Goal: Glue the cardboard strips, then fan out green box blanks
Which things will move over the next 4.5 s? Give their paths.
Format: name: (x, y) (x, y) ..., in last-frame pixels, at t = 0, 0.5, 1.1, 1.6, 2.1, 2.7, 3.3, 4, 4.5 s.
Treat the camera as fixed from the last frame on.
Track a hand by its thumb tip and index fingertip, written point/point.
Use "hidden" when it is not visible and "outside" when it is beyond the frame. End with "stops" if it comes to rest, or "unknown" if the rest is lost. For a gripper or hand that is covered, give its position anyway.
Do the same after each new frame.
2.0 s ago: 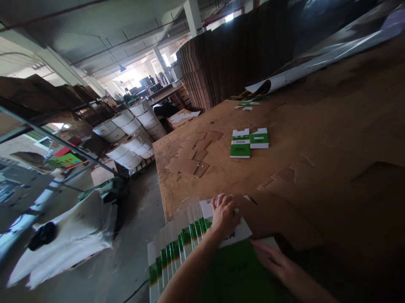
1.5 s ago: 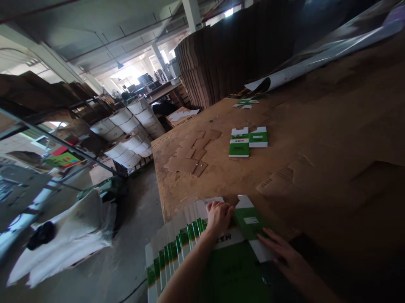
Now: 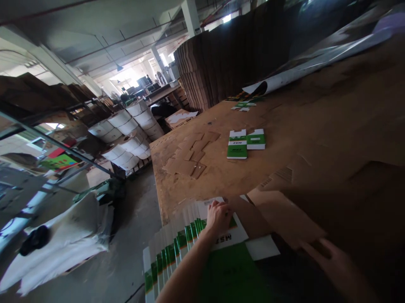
green and white box blank: (250, 244) (239, 254) (237, 252) hidden hidden hidden hidden hidden hidden
green and white box blank: hidden hidden (295, 209) (245, 250) (244, 247) (239, 251) (239, 252) (228, 260) hidden
green and white box blank: hidden hidden hidden hidden hidden hidden hidden (270, 233) (252, 243)
left hand: (233, 211)/(234, 215) (240, 218)/(237, 213) (239, 217)/(235, 215) (232, 207)/(231, 195) (229, 205)/(232, 209) (235, 218)/(234, 209) (234, 221)/(233, 210) (226, 196)/(220, 184) (233, 206)/(236, 210)
right hand: (299, 240)/(293, 249) (271, 257)/(257, 244) (306, 229)/(293, 211) (259, 241)/(250, 236) (284, 245)/(278, 244) (266, 241)/(260, 232) (265, 226)/(267, 230) (280, 216)/(271, 206) unknown

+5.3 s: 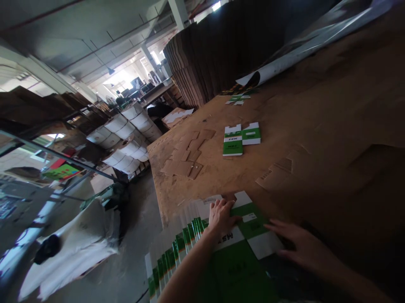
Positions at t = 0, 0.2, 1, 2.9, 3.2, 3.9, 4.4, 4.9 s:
green and white box blank: hidden hidden hidden (253, 234) (244, 240) (244, 240) (236, 253) hidden
green and white box blank: hidden hidden hidden hidden hidden hidden (282, 218) (253, 236)
left hand: (240, 216)/(236, 204) (239, 217)/(235, 210) (236, 205)/(236, 209) (237, 202)/(239, 206) (236, 201)/(237, 200) (240, 210)/(237, 198) (227, 189)/(230, 193) (240, 202)/(239, 205)
right hand: (278, 246)/(265, 224) (305, 225)/(294, 203) unknown

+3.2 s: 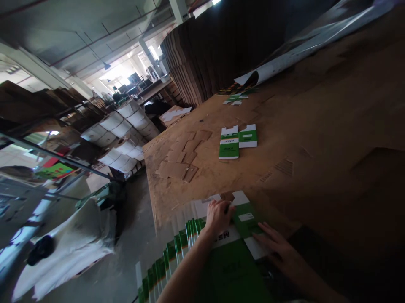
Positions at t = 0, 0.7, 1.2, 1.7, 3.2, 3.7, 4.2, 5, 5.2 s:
green and white box blank: (237, 248) (238, 248) (229, 261) hidden hidden hidden hidden hidden hidden
green and white box blank: hidden hidden (277, 227) (247, 243) (238, 246) hidden hidden hidden hidden
green and white box blank: hidden hidden hidden hidden hidden (289, 248) (263, 249) (250, 248) (247, 257)
left hand: (231, 207)/(233, 205) (235, 216)/(232, 203) (221, 194)/(225, 197) (235, 207)/(234, 210) (233, 214)/(234, 211) (219, 204)/(220, 195) (231, 202)/(233, 207) (240, 216)/(236, 202) (239, 215)/(235, 205)
right hand: (262, 251)/(252, 234) (287, 237)/(276, 216) (286, 213)/(276, 200) unknown

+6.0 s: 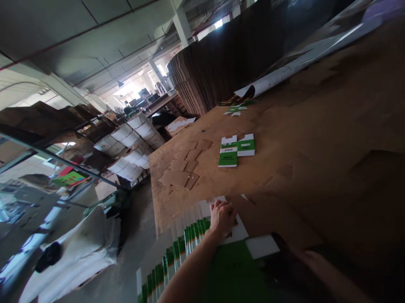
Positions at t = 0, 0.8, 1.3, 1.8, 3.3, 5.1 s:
green and white box blank: (248, 246) (242, 251) (234, 253) hidden hidden hidden
green and white box blank: hidden hidden (285, 218) (252, 242) (230, 256) hidden
green and white box blank: hidden hidden hidden hidden (277, 221) (255, 238)
left hand: (235, 210)/(236, 214) (240, 219)/(238, 209) (230, 199)/(232, 203) (240, 209)/(241, 210) (227, 192)/(223, 184) (240, 216)/(238, 210)
right hand: (285, 240)/(291, 261) (280, 251)/(269, 231) (290, 212)/(281, 199) unknown

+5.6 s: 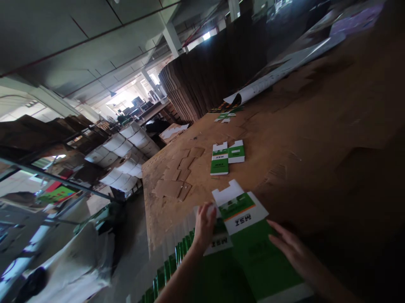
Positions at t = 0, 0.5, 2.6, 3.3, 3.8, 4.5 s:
green and white box blank: (256, 242) (246, 249) hidden hidden hidden hidden
green and white box blank: hidden hidden (248, 247) (241, 255) (242, 253) hidden
green and white box blank: hidden hidden hidden hidden (289, 211) (251, 248)
left hand: (215, 211)/(219, 206) (235, 217)/(236, 220) (234, 217)/(238, 216) (241, 221)/(237, 215) (239, 217)/(235, 217) (237, 214)/(238, 215)
right hand: (267, 230)/(256, 220) (294, 235)/(292, 243) (294, 237)/(300, 256) (269, 256)/(255, 239) (301, 222)/(285, 206) (290, 236)/(297, 260)

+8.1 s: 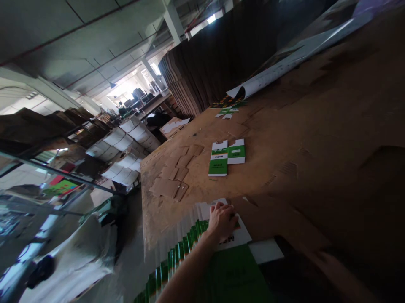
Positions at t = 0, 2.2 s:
left hand: (236, 216)/(238, 216) (232, 206)/(234, 209)
right hand: (293, 240)/(299, 264) (273, 253)/(260, 234)

